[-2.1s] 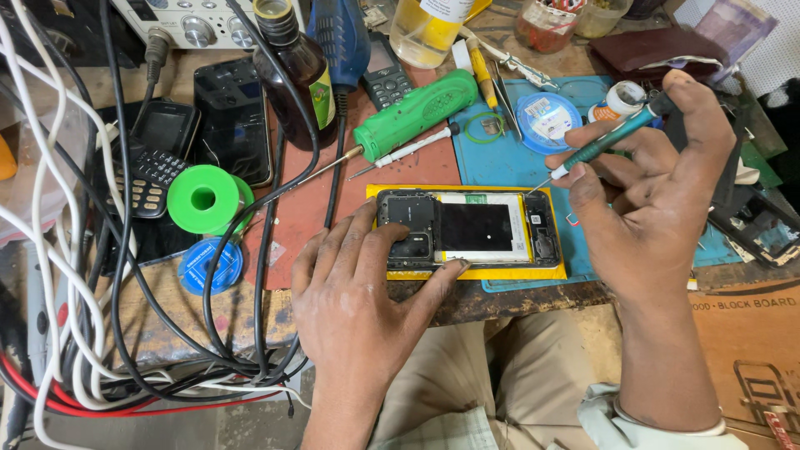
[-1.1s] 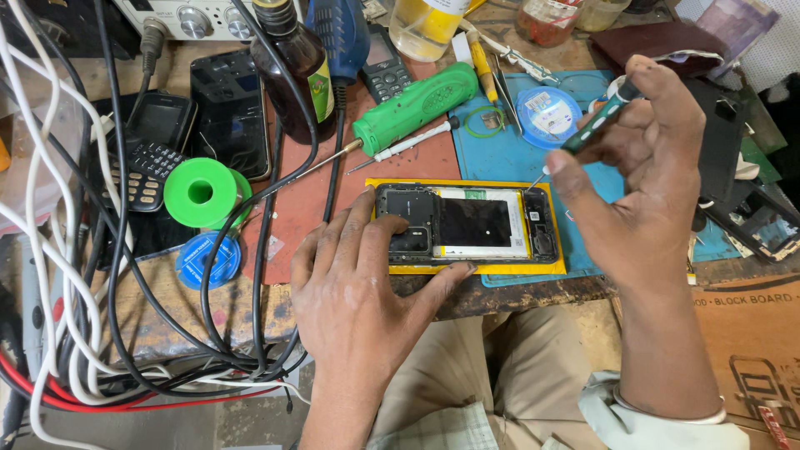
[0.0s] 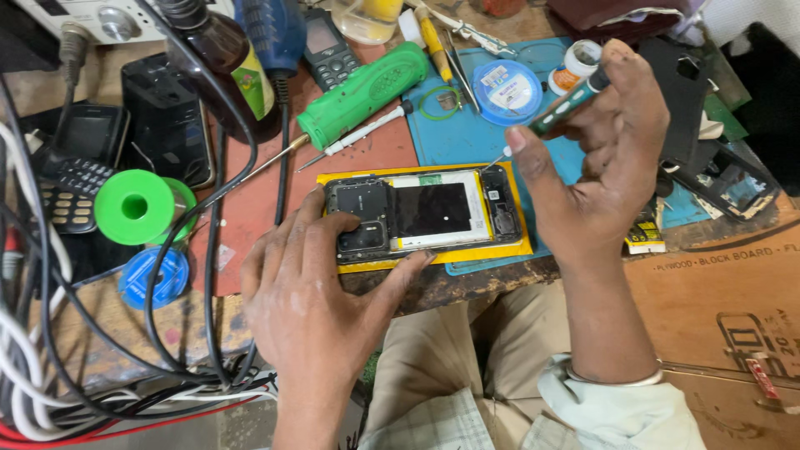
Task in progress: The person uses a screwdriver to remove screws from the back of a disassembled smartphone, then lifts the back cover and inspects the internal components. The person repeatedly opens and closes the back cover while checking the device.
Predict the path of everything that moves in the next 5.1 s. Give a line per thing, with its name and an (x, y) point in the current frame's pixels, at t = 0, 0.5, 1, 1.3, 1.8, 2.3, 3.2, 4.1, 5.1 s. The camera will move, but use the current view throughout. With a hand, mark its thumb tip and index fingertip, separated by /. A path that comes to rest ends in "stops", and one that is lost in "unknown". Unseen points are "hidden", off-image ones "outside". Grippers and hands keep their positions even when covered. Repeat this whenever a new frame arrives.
green precision screwdriver: (554, 115) (545, 117) (569, 137) (553, 138) (543, 125) (536, 131) (531, 113) (598, 139) (600, 152)
left hand: (419, 258)/(344, 223) (403, 258)/(331, 227) (408, 258)/(334, 226) (410, 258)/(336, 223) (412, 255)/(336, 222) (412, 254)/(336, 221) (414, 256)/(339, 222) (417, 256)/(340, 220) (427, 264)/(354, 227)
right hand: (526, 136)/(621, 72) (503, 146)/(614, 66) (531, 164)/(645, 94) (516, 164)/(618, 94) (535, 139)/(599, 59) (537, 127)/(544, 75) (520, 144)/(605, 54) (547, 166)/(680, 108) (572, 178)/(667, 123)

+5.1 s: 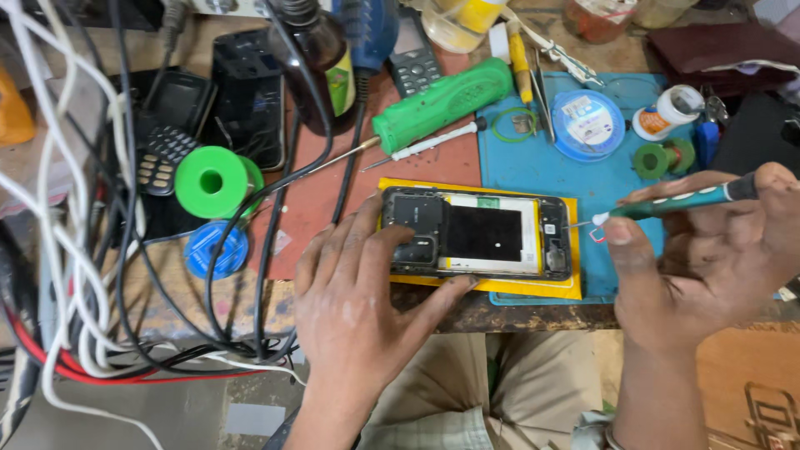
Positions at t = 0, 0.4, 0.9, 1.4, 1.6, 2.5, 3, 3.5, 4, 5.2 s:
green precision screwdriver: (669, 205) (656, 224) (643, 208) (631, 181) (617, 181) (697, 166) (685, 56) (631, 174) (633, 171) (656, 141)
left hand: (463, 281)/(399, 232) (454, 289)/(390, 243) (437, 284)/(377, 239) (424, 274)/(368, 226) (418, 271)/(359, 202) (434, 269)/(385, 216) (440, 271)/(389, 216) (447, 273)/(396, 215) stops
right hand: (629, 224)/(754, 192) (633, 228)/(761, 200) (594, 227)/(728, 192) (596, 200)/(719, 163) (584, 200)/(692, 168) (655, 180)/outside (665, 68)/(719, 31) (607, 184)/(759, 134) (606, 183)/(750, 132) (624, 171)/(777, 115)

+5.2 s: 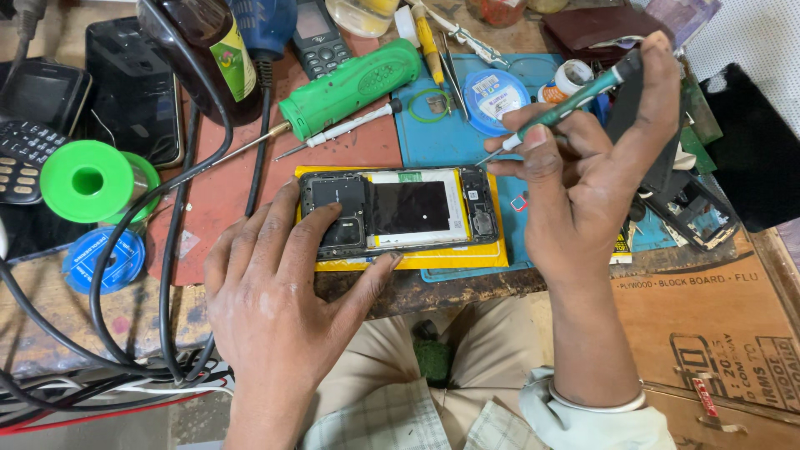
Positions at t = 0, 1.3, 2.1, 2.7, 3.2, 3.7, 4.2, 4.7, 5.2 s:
green precision screwdriver: (559, 111) (519, 104) (522, 103) (532, 102) (531, 114) (518, 115) (614, 92) (561, 197) (549, 199)
right hand: (535, 141)/(652, 79) (503, 119)/(581, 46) (511, 130)/(582, 53) (505, 126)/(601, 46) (506, 154)/(564, 34) (492, 127)/(541, 46) (581, 126)/(606, 81) (544, 214)/(637, 163) (534, 223)/(617, 173)

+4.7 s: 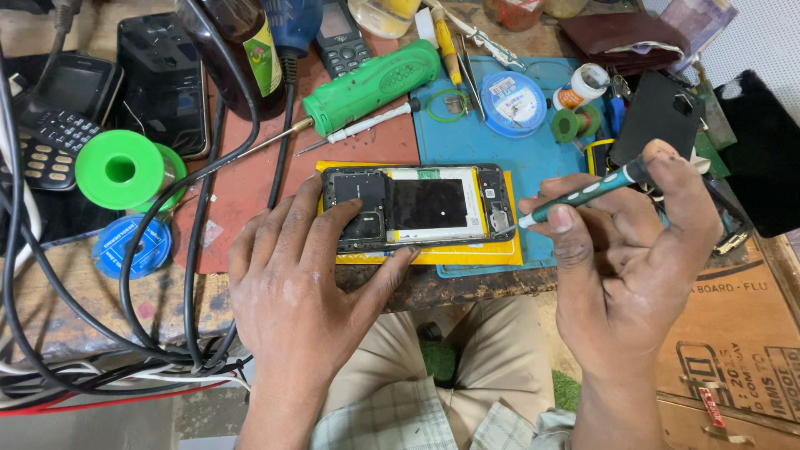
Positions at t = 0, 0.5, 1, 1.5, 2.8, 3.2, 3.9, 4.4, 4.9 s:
green precision screwdriver: (576, 198) (565, 199) (572, 214) (567, 209) (574, 190) (609, 182) (601, 198) (582, 197) (571, 194)
right hand: (559, 214)/(655, 165) (549, 222)/(635, 174) (565, 189)/(627, 162) (562, 191)/(577, 148) (548, 225)/(651, 167) (575, 212)/(691, 166) (562, 225)/(677, 185) (558, 217)/(658, 181) (549, 215)/(648, 172)

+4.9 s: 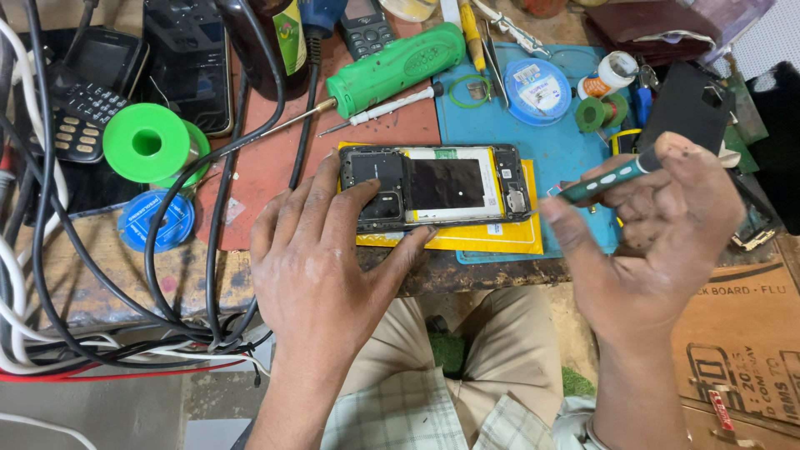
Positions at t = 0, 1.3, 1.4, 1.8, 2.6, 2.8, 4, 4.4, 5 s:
green precision screwdriver: (594, 185) (606, 175) (600, 177) (593, 176) (597, 172) (607, 166) (599, 170) (609, 178) (603, 170)
right hand: (569, 206)/(677, 163) (576, 197)/(687, 162) (574, 201)/(681, 163) (570, 200)/(669, 158) (568, 200)/(678, 147) (573, 186)/(691, 141) (569, 188)/(664, 165) (588, 201)/(682, 175) (578, 193)/(681, 157)

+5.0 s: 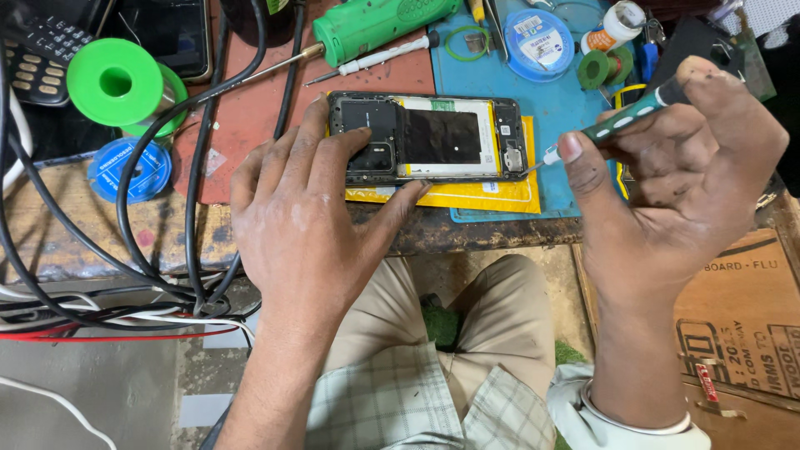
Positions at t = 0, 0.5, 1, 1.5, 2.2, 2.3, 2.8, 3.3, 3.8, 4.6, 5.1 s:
green precision screwdriver: (605, 129) (603, 128) (606, 140) (601, 130) (604, 139) (604, 141) (621, 142) (640, 126) (627, 104) (612, 95) (608, 92)
right hand: (577, 155)/(687, 110) (582, 157)/(686, 106) (580, 168)/(688, 129) (568, 168)/(679, 120) (565, 163)/(696, 108) (568, 162)/(699, 115) (571, 178)/(711, 135) (578, 175)/(717, 126) (583, 141)/(711, 83) (587, 135)/(702, 64) (591, 130)/(693, 64)

